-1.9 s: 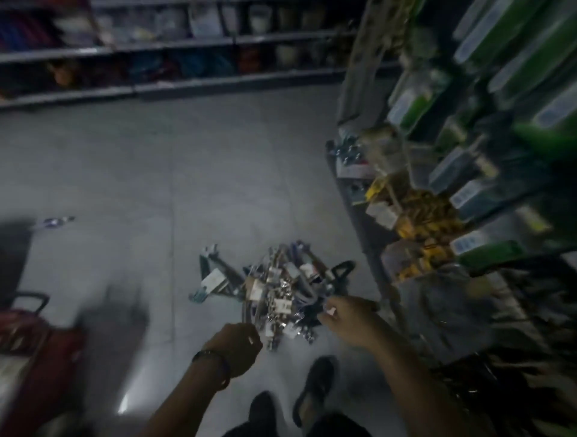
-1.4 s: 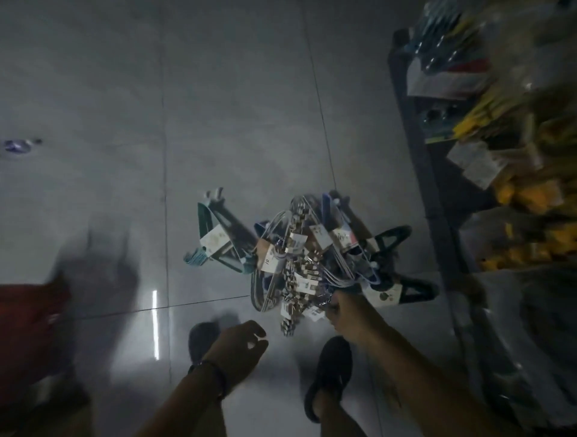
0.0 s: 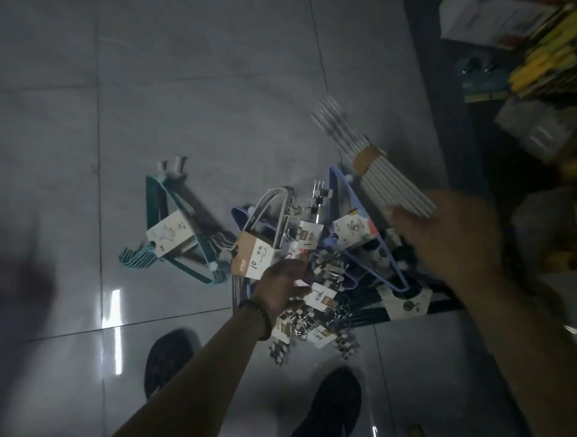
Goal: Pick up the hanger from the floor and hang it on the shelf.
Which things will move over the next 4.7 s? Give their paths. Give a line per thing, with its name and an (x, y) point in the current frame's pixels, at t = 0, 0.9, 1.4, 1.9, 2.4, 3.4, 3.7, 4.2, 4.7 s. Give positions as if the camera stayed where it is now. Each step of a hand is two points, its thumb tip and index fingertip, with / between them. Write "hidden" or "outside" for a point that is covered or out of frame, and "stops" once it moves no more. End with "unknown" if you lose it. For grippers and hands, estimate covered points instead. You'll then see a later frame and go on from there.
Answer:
grey hanger pack with brown and white label: (377, 171) (242, 247) (247, 251) (232, 248) (215, 226) hidden hidden hidden hidden
grey hanger pack with brown and white label: (256, 256) (235, 290) (242, 293) (218, 288) (169, 275) hidden hidden hidden hidden
left hand: (306, 260)/(309, 265) (223, 277)/(230, 275) (238, 280)/(243, 276) (207, 295)/(211, 284) (142, 268)/(139, 246) unknown
right hand: (387, 204)/(410, 224) (225, 276)/(248, 266) (235, 258)/(257, 259) (228, 259)/(235, 262) (268, 208)/(287, 180) unknown

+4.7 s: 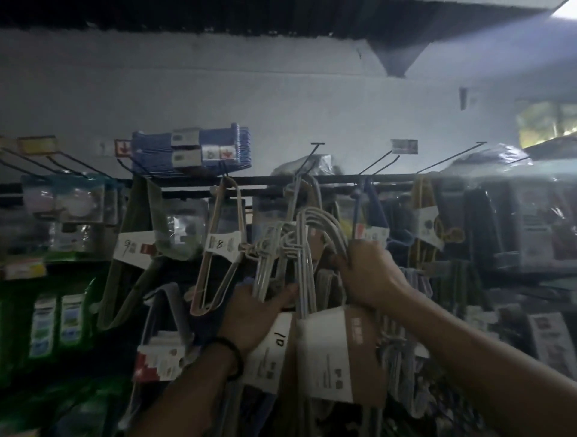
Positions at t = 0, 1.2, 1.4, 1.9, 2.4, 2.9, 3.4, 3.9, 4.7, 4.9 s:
grey hanger pack with brown and white label: (339, 351) (338, 231) (336, 232) (321, 242) (326, 268) (326, 268) (326, 268) (326, 268) hidden hidden
grey hanger pack with brown and white label: (269, 351) (293, 254) (294, 254) (284, 258) (309, 242) (323, 233) (319, 232) (319, 239) (324, 262) hidden
left hand: (294, 278)/(272, 282) (310, 197)/(303, 207) (306, 197)/(308, 206) (285, 206)/(287, 218) (295, 194)/(301, 203) (315, 196)/(314, 175) (304, 197)/(312, 175) (305, 206)/(305, 190) outside unknown
right hand: (335, 254)/(347, 264) (338, 173)/(337, 175) (331, 178)/(329, 179) (321, 203)/(325, 202) (307, 178)/(322, 191) (332, 174)/(334, 176) (320, 164)/(324, 175) (325, 187)/(328, 184) outside outside

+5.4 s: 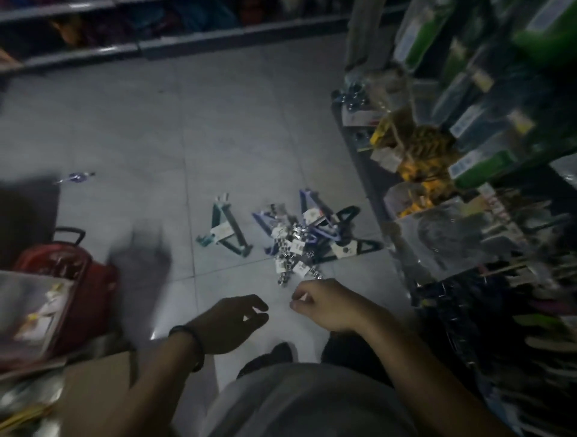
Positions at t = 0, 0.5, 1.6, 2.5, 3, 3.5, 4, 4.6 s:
blue hanger pack with colorful label: (315, 217) (315, 217) (315, 217) (315, 206) (308, 195) (251, 209) (223, 229) (222, 230)
metal clip hanger pack: (281, 231) (281, 231) (282, 223) (273, 222) (283, 222) (286, 226) stops
left hand: (267, 314)/(269, 308) (270, 224)/(271, 225) (288, 241)/(291, 227) (291, 227)/(291, 220) (296, 221)/(297, 221) (251, 216)/(248, 214) (217, 240)/(216, 241) (221, 238)/(219, 245)
right hand: (291, 302)/(294, 297) (314, 206)/(319, 213) (320, 237)/(326, 213) (316, 224)/(327, 207) (301, 211)/(318, 204) (248, 226)/(263, 213) (222, 244)/(231, 235) (225, 237)/(226, 238)

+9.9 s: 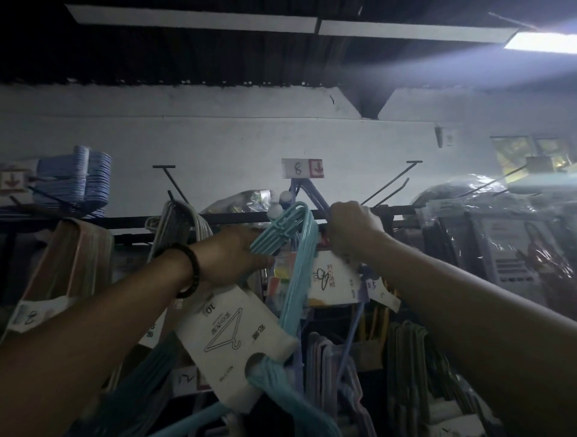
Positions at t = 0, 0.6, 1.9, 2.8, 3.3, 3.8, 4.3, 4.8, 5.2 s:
blue hanger pack with colorful label: (330, 279) (301, 299) hidden hidden hidden hidden hidden hidden hidden
teal hanger pack with white label: (234, 342) (226, 361) outside outside outside outside hidden hidden hidden
left hand: (277, 257)/(275, 260) (245, 283)/(246, 288) outside outside outside unknown
right hand: (340, 228)/(339, 221) (310, 266)/(314, 262) outside outside outside unknown

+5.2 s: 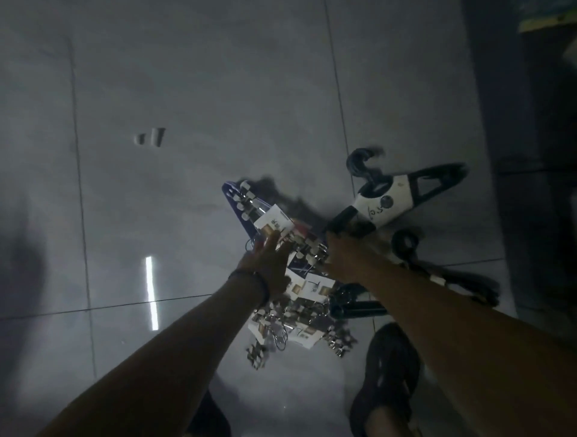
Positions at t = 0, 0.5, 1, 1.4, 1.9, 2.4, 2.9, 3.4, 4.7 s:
blue hanger pack with colorful label: (263, 225) (263, 225) (263, 225) (284, 234) (280, 253) (306, 180) (384, 273) (411, 296) hidden
dark green hanger pack with white label: (424, 284) (424, 284) (424, 284) (424, 284) (424, 284) (424, 284) (424, 284) (423, 300) hidden
metal clip hanger pack: (274, 223) (270, 234) (270, 236) (267, 241) (229, 290) (228, 298) (228, 298) (228, 298) hidden
left hand: (283, 277)/(291, 238) (269, 278)/(272, 246) (264, 279)/(257, 255) (250, 280)/(246, 252) (222, 328)/(213, 318) (282, 285)/(269, 283) (359, 283)/(370, 283) (394, 284)/(391, 271) unknown
right hand: (318, 262)/(331, 240) (312, 281)/(311, 264) (275, 284)/(282, 275) (308, 282)/(326, 237) (332, 277)/(328, 236) (299, 245)/(331, 239) (413, 323)/(426, 319) (440, 297)/(436, 308) unknown

